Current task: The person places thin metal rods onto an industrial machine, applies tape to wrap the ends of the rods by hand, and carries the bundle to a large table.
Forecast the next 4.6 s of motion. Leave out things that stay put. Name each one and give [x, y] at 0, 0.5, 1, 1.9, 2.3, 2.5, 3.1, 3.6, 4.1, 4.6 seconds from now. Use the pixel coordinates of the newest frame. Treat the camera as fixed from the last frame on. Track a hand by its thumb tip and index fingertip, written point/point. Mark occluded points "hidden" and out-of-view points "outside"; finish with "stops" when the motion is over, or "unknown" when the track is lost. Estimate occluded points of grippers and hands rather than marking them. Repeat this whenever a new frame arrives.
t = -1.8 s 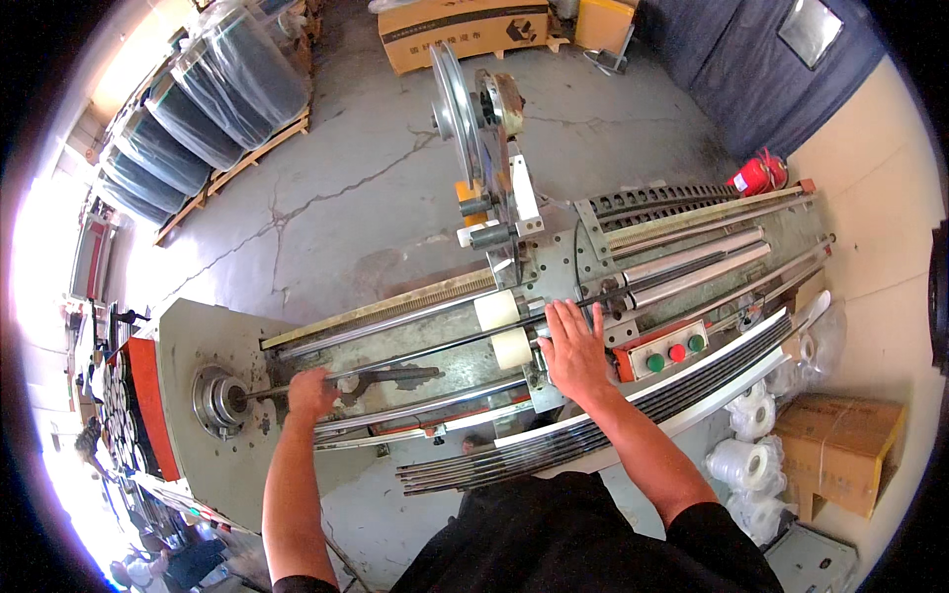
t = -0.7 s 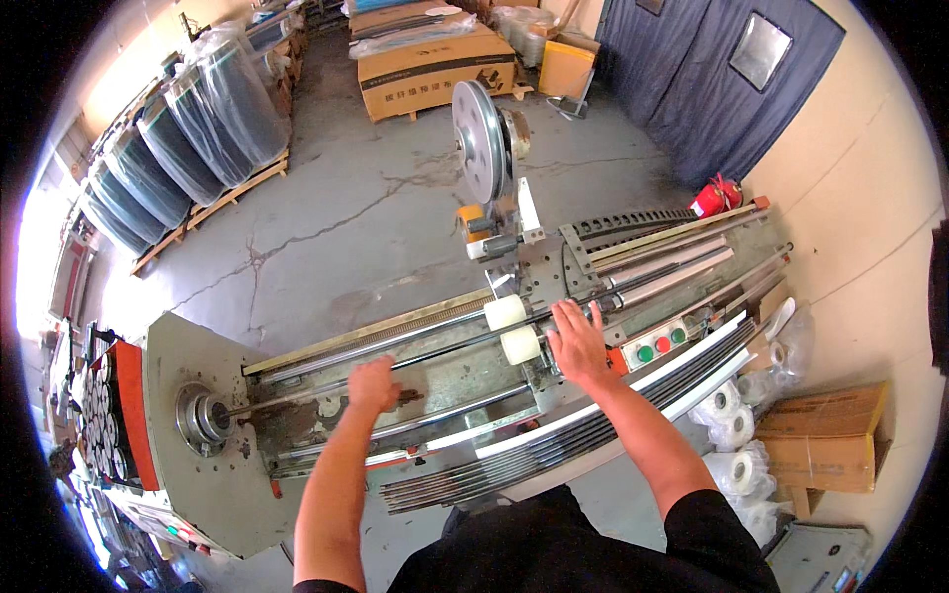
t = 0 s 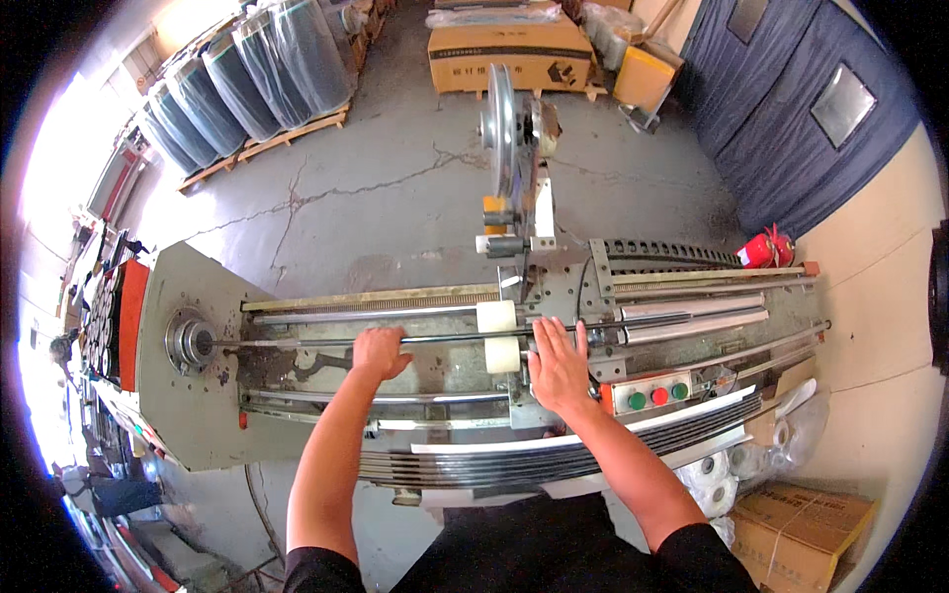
thin dark metal rod: [445, 337] [459, 338] [439, 346] [441, 342] [427, 342] [423, 343] [401, 341] [401, 342] [414, 340] [405, 340]
left hand: [408, 359]/[400, 343] [435, 365]/[430, 330] [356, 371]/[349, 345] [379, 365]/[377, 339] [343, 367]/[332, 347] [398, 367]/[390, 341] [430, 368]/[429, 332] [305, 358]/[296, 348] [406, 363]/[400, 337] [470, 363]/[469, 335]
right hand: [532, 354]/[540, 323] [535, 358]/[546, 325] [533, 361]/[548, 328] [537, 358]/[552, 328] [538, 358]/[553, 328] [540, 358]/[554, 328] [547, 358]/[560, 327] [549, 357]/[563, 325] [541, 359]/[556, 327] [539, 360]/[553, 327]

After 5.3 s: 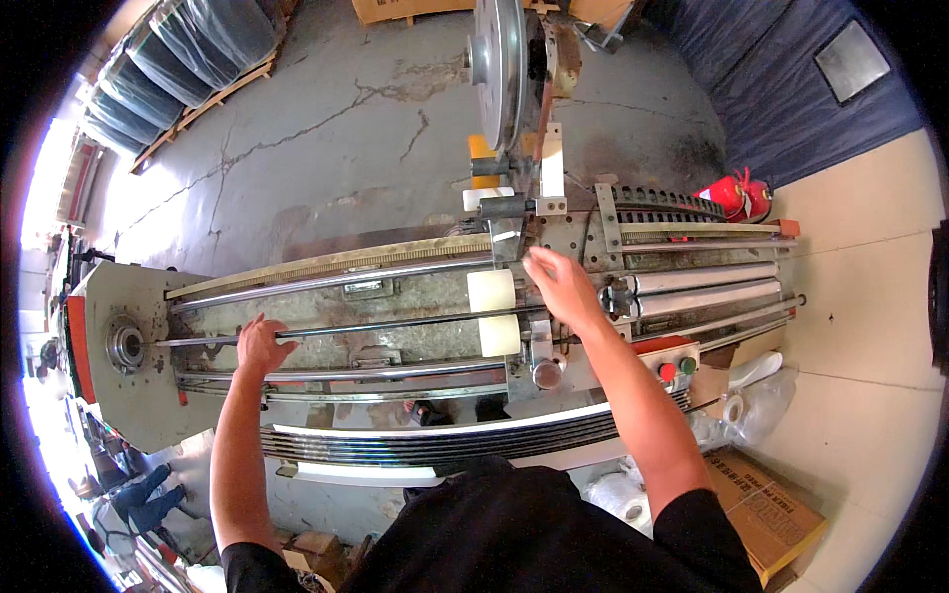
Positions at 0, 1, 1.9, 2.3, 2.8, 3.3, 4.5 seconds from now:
strip of clear tape: [513, 240] [499, 250] [538, 341] [557, 362] [544, 351] [553, 366] [531, 376]
left hand: [293, 348]/[283, 327] [463, 339]/[460, 302] [472, 338]/[471, 295] [470, 339]/[467, 302] [471, 324]/[462, 260] [489, 306]/[471, 258] [490, 321]/[481, 307]
right hand: [525, 263]/[532, 254] [495, 249]/[504, 254] [543, 342]/[535, 357] [577, 381]/[571, 363] [563, 369]/[552, 354] [553, 377]/[560, 367] [533, 391]/[538, 387]

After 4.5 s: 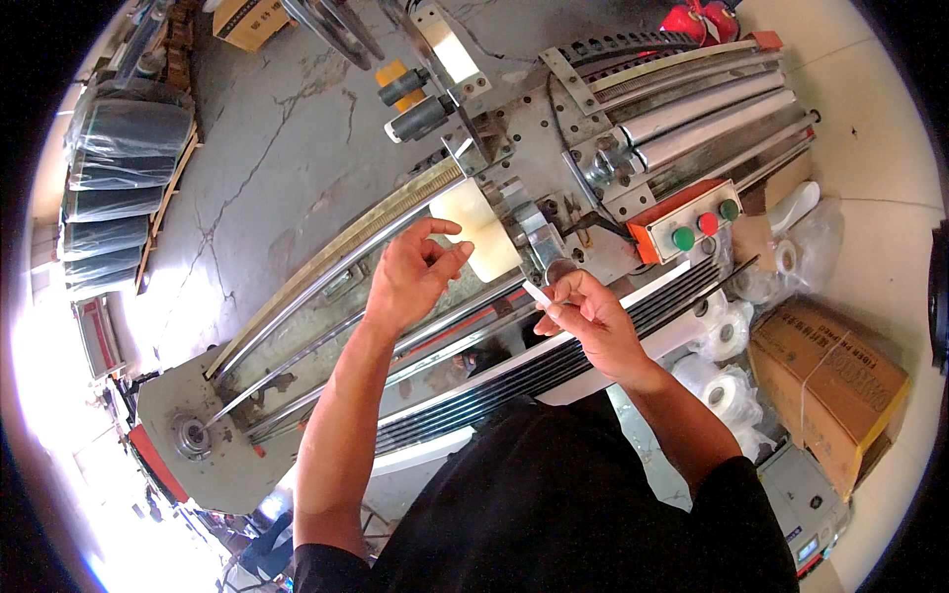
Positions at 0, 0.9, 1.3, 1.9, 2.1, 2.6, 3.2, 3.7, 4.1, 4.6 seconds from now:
strip of clear tape: [537, 294] [504, 307] [483, 267] [479, 260] [482, 263] [477, 254] [484, 257] [489, 257] [464, 218] [468, 212]
left hand: [468, 248]/[456, 237] [472, 251]/[462, 249] [466, 243]/[460, 252] [469, 245]/[470, 242] [469, 246]/[470, 247] [465, 247]/[473, 247] [462, 245]/[449, 246] [462, 249]/[439, 247] [460, 254]/[438, 250] [463, 257]/[442, 255]
right hand: [550, 309]/[555, 301] [506, 311]/[534, 302] [495, 284]/[509, 267] [485, 271]/[500, 259] [488, 279]/[503, 268] [484, 261]/[500, 249] [502, 232]/[497, 246] [506, 212]/[496, 236] [488, 177]/[471, 194] [489, 186]/[481, 196]

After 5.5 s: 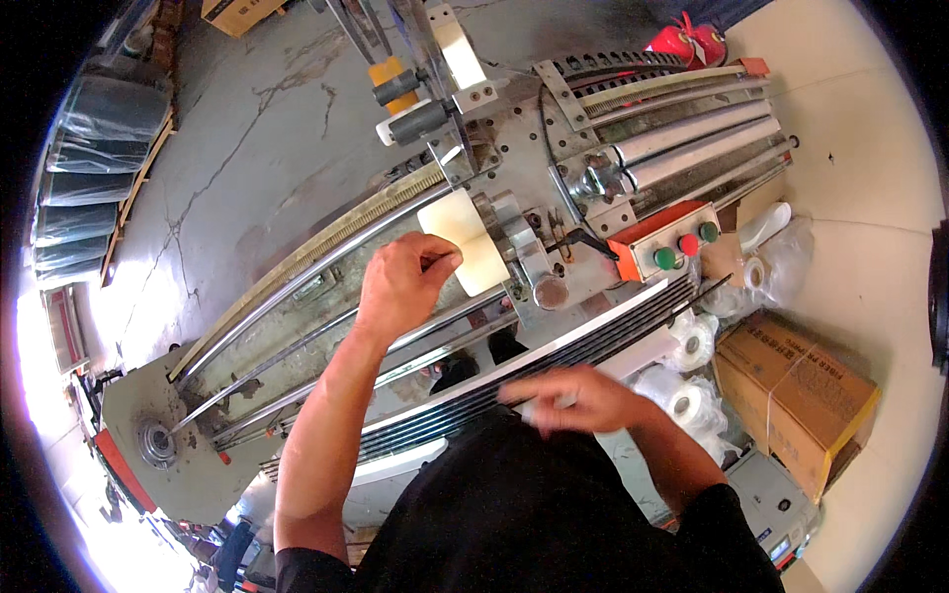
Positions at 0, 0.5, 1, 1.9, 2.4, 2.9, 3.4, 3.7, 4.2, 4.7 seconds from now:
thin dark metal rod: [319, 331] [321, 342] [317, 356] [398, 411] [428, 401] [424, 399] hidden hidden hidden hidden
thin dark metal rod: hidden hidden hidden hidden hidden hidden [406, 442] [417, 432] [466, 434] [530, 357]
left hand: [457, 258]/[447, 253] [458, 278]/[451, 268] [449, 302]/[443, 270] [332, 426]/[340, 424] [430, 402]/[439, 404] [429, 399]/[437, 402] [332, 455]/[333, 456] [307, 465]/[315, 468] [295, 492]/[300, 494] [314, 462]/[317, 456]
right hand: [533, 414]/[511, 388] [558, 290]/[558, 274] [381, 334]/[379, 313] [681, 240]/[671, 228] [687, 262]/[683, 261] [678, 262]/[677, 272] [501, 412]/[501, 406] [441, 443]/[439, 434] [428, 459]/[429, 451] [526, 380]/[517, 371]

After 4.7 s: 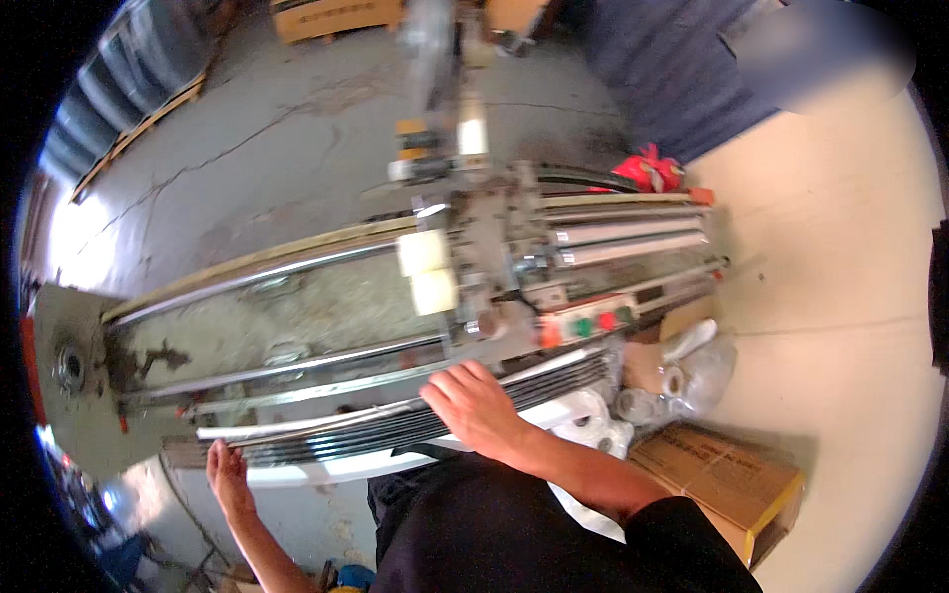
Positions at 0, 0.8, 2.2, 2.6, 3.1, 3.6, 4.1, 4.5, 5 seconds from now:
thin dark metal rod: [445, 396] [487, 281] [507, 282] [512, 284] [509, 283] stops
left hand: [218, 444]/[222, 441] [235, 327]/[240, 334] [392, 288]/[394, 292] [412, 300]/[404, 301] [423, 284]/[402, 279] [445, 311]/[428, 287] [434, 301]/[430, 281] [432, 298]/[436, 258] [433, 306]/[418, 265]
right hand: [437, 403]/[431, 393] [488, 280]/[482, 263] [490, 296]/[488, 279] [493, 301]/[491, 282] [492, 300]/[488, 280] [495, 291]/[489, 271] stops

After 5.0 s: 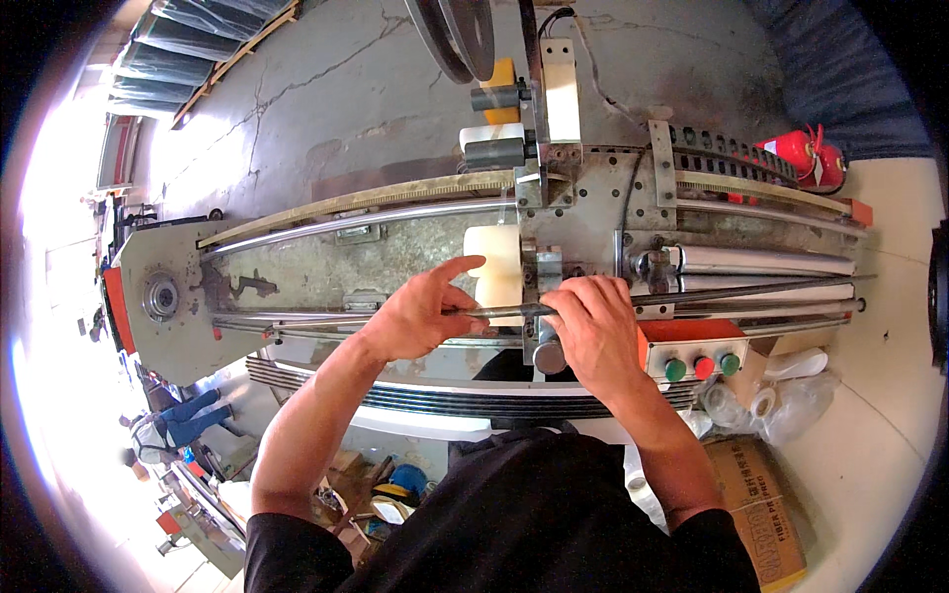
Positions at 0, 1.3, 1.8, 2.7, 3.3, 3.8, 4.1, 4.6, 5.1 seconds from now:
thin dark metal rod: [575, 305] [566, 282] [583, 273] [588, 265] [591, 259] [582, 262] [574, 267] [475, 268] [506, 267]
left hand: [479, 323]/[479, 262] [452, 289]/[445, 275] [503, 320]/[503, 261] unknown
right hand: [551, 318]/[550, 299] [576, 288]/[579, 274] [589, 304]/[598, 275] [553, 475]/[558, 467] [551, 478]/[551, 460] [586, 438]/[580, 423] [573, 441]/[569, 427] [488, 497]/[471, 486] [779, 271]/[787, 255]

